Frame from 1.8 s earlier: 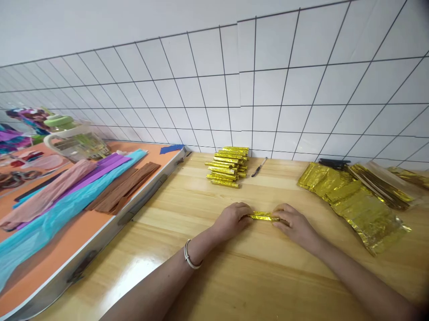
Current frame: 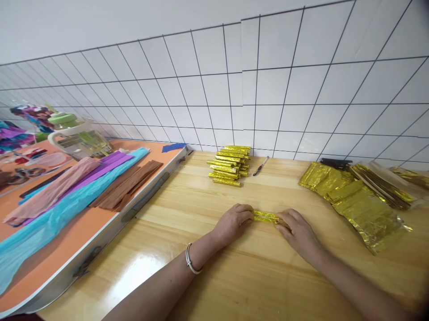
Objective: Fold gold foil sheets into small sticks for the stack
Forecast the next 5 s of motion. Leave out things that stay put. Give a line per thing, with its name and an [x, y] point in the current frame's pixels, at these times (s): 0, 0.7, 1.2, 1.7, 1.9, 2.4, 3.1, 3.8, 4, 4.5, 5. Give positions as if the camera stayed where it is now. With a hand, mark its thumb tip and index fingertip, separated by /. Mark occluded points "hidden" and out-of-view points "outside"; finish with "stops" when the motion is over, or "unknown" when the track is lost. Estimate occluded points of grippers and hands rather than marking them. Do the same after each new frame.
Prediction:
left hand: [252, 219]/[256, 221] [249, 219]/[252, 217] [248, 213]/[249, 217] [249, 213]/[247, 213] [250, 212]/[250, 213] [261, 227]/[263, 224] [256, 224]/[263, 221] [259, 223]/[259, 222] [255, 220]/[257, 220] [253, 212]/[253, 210] [250, 215]/[252, 216]
right hand: [280, 225]/[274, 216] [281, 221]/[277, 222] [280, 218]/[280, 222] [280, 217]/[281, 221] [280, 217]/[281, 220] [279, 218]/[281, 219] [281, 223]/[278, 224] [275, 223]/[271, 224] [277, 220]/[273, 222] [276, 214]/[275, 215] [277, 217]/[274, 218]

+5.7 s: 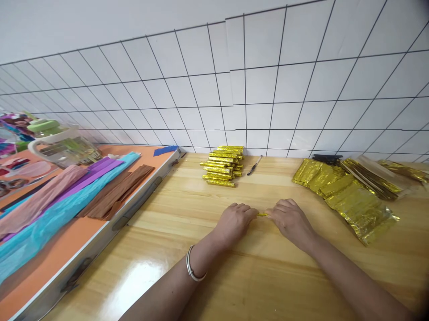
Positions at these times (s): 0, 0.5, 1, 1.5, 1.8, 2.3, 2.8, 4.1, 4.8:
folded gold foil strip: [262, 214] [263, 210] [266, 209] [268, 221] [264, 217] [265, 221] [264, 217] stops
left hand: [253, 218]/[256, 217] [246, 216]/[256, 214] [255, 215]/[257, 223] [266, 225]/[268, 231] [260, 223]/[262, 228] [266, 220]/[268, 223] [262, 214]/[262, 217] [258, 217]/[260, 214] [256, 218]/[261, 216]
right hand: [270, 215]/[266, 216] [278, 208]/[272, 205] [276, 210]/[273, 209] [274, 212]/[271, 214] [267, 214]/[271, 206] [267, 213]/[267, 201] [269, 211]/[266, 207] [266, 214]/[264, 214] [270, 214]/[266, 209]

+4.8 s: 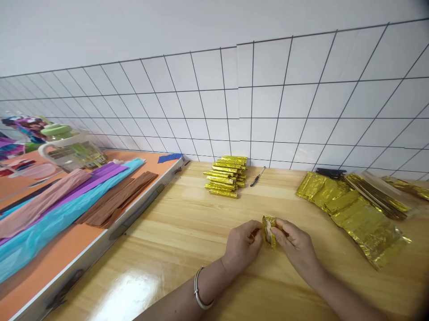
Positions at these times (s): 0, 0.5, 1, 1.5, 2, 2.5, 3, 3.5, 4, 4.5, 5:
left hand: [260, 233]/[265, 231] [261, 234]/[266, 235] [264, 230]/[264, 232] [265, 229]/[262, 231] [266, 230]/[262, 232] [266, 230]/[259, 222] [264, 229]/[259, 220] [261, 226]/[261, 227] [261, 225]/[260, 224] stops
right hand: [275, 230]/[270, 224] [276, 230]/[275, 221] [276, 231]/[274, 221] [277, 233]/[272, 217] [280, 231]/[271, 217] [276, 231]/[271, 222] [276, 230]/[271, 224] [276, 232]/[270, 225] [273, 236]/[268, 228] [272, 237]/[267, 231] [270, 238]/[266, 232]

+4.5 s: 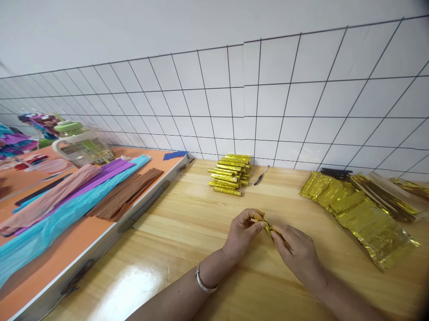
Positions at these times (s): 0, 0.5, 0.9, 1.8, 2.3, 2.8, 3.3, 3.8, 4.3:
right hand: [276, 235]/[271, 229] [274, 236]/[269, 230] [268, 245]/[265, 228] [276, 240]/[268, 229] [276, 239]/[268, 230] [277, 239]/[268, 234] [271, 241]/[270, 233] [276, 237]/[271, 228] [278, 237]/[270, 225]

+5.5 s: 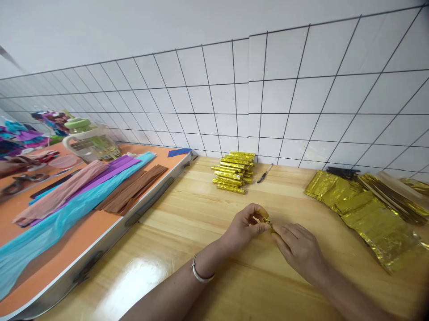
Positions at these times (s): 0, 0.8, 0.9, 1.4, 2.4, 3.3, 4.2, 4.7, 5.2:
folded gold foil strip: [271, 226] [277, 224] [273, 214] [277, 212] [267, 224] [266, 222] [276, 228] [275, 223] [275, 222]
left hand: [270, 226]/[268, 217] [265, 219]/[264, 214] [259, 211]/[257, 208] [262, 215]/[258, 214] [260, 219]/[256, 218] [270, 222]/[260, 203] [271, 230]/[265, 232] [273, 224]/[271, 230] [272, 224]/[270, 229]
right hand: [277, 235]/[271, 227] [281, 229]/[277, 214] [284, 224]/[287, 207] [294, 218]/[295, 215] [285, 224]/[284, 227] [275, 231]/[274, 232] [283, 229]/[277, 223] [279, 228]/[280, 217] [281, 228]/[282, 223]

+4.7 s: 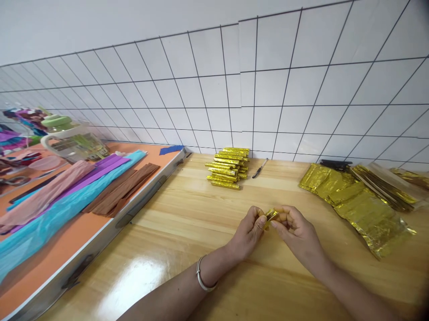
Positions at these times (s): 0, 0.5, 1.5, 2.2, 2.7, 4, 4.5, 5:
left hand: [267, 218]/[266, 224] [267, 218]/[265, 223] [267, 217]/[265, 224] [270, 225]/[273, 216] [270, 223]/[275, 216] [268, 226]/[273, 211] [267, 229]/[272, 219] [258, 216]/[257, 201]
right hand: [274, 222]/[275, 211] [276, 222]/[276, 217] [275, 220]/[275, 218] [276, 219]/[276, 217] [276, 219]/[276, 218] [275, 222]/[273, 210] [274, 225]/[270, 217] [281, 214]/[280, 208]

